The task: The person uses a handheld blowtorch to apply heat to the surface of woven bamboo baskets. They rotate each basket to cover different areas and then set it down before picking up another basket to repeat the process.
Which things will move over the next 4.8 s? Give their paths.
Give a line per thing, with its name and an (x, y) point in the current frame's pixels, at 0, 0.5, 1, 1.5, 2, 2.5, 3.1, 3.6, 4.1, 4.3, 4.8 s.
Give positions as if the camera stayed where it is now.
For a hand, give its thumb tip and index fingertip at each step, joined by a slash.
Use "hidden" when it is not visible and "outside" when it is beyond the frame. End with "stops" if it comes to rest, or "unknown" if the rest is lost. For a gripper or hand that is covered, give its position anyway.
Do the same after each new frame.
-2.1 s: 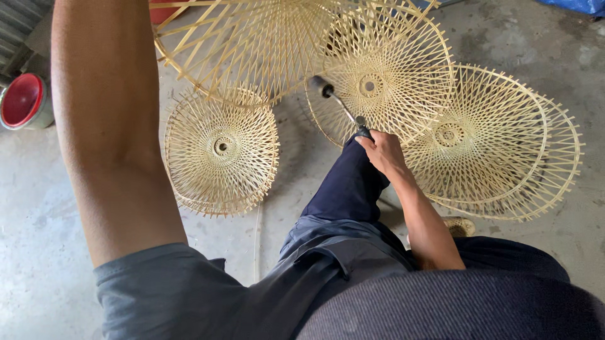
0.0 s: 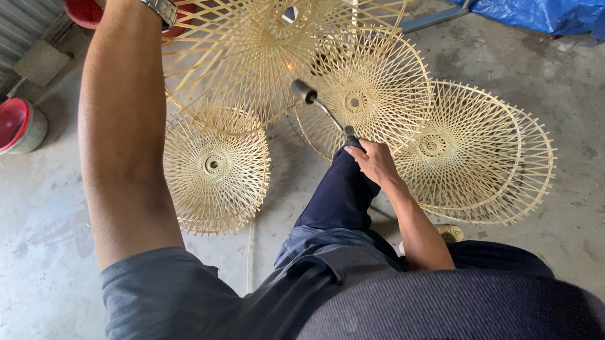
woven bamboo basket: hidden hidden (274, 59) (282, 81) (292, 109) (332, 121) (380, 85) (354, 33) (319, 62) (311, 56) (310, 49)
handheld blowtorch with green hose: (332, 117) (394, 105) (425, 57) (457, 14) (417, 12) (361, 41) (592, 34) (475, 89) (400, 75) (422, 75) (436, 70)
right hand: (348, 147)/(359, 153) (392, 141)/(395, 150) (414, 109)/(413, 118) (423, 83)/(435, 84) (410, 81)/(430, 68) (390, 99)/(406, 87) (516, 113)/(542, 115) (463, 152)/(457, 154) (400, 134)/(403, 132) (418, 132)/(417, 131) (437, 131)/(434, 125)

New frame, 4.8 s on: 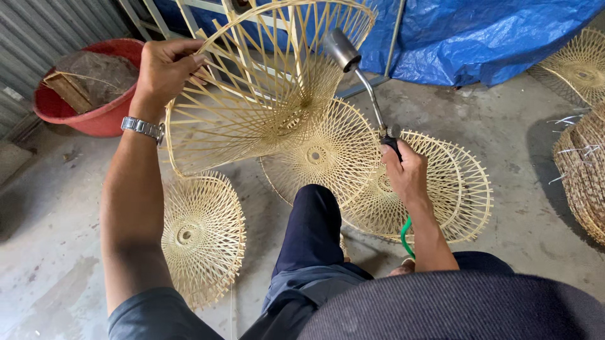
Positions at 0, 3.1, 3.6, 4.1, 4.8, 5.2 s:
woven bamboo basket: (274, 97) (260, 61) (249, 61) (243, 59) (232, 57) (242, 65)
handheld blowtorch with green hose: (373, 101) (328, 121) (312, 140) (321, 129) (354, 125) (337, 128)
left hand: (202, 56)/(205, 45) (140, 5)/(141, 11) (100, 3)/(103, 10) unknown
right hand: (386, 146)/(383, 143) (340, 171)/(343, 164) (339, 178)/(343, 179) (334, 159)/(338, 166) (361, 164)/(359, 167) (359, 170)/(357, 166)

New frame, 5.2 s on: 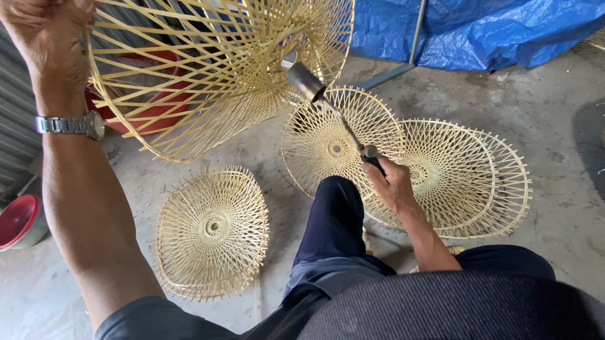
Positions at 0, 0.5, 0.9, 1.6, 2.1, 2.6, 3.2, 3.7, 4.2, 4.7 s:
woven bamboo basket: (241, 64) (235, 74) (240, 80) (235, 81) (232, 83) (228, 84) (225, 86) (230, 89) (245, 92) (259, 86)
handheld blowtorch with green hose: (342, 122) (369, 114) (378, 112) (380, 101) (378, 93) (375, 87) (370, 79) (400, 61) (380, 86) (332, 104)
left hand: (86, 10)/(87, 10) (75, 24)/(70, 8) (86, 39)/(79, 15) (91, 47)/(84, 23) (94, 55)/(87, 37) (96, 60)/(89, 42) (97, 67)/(89, 49) (101, 65)/(92, 49) (127, 65)/(123, 51) (167, 42)/(165, 27)
right hand: (367, 164)/(365, 160) (376, 149)/(374, 155) (390, 151)/(388, 159) (391, 137)/(390, 146) (390, 129)/(390, 140) (385, 120)/(386, 133) (382, 116)/(383, 128) (409, 105)/(403, 113) (402, 127)/(400, 139) (365, 146)/(362, 146)

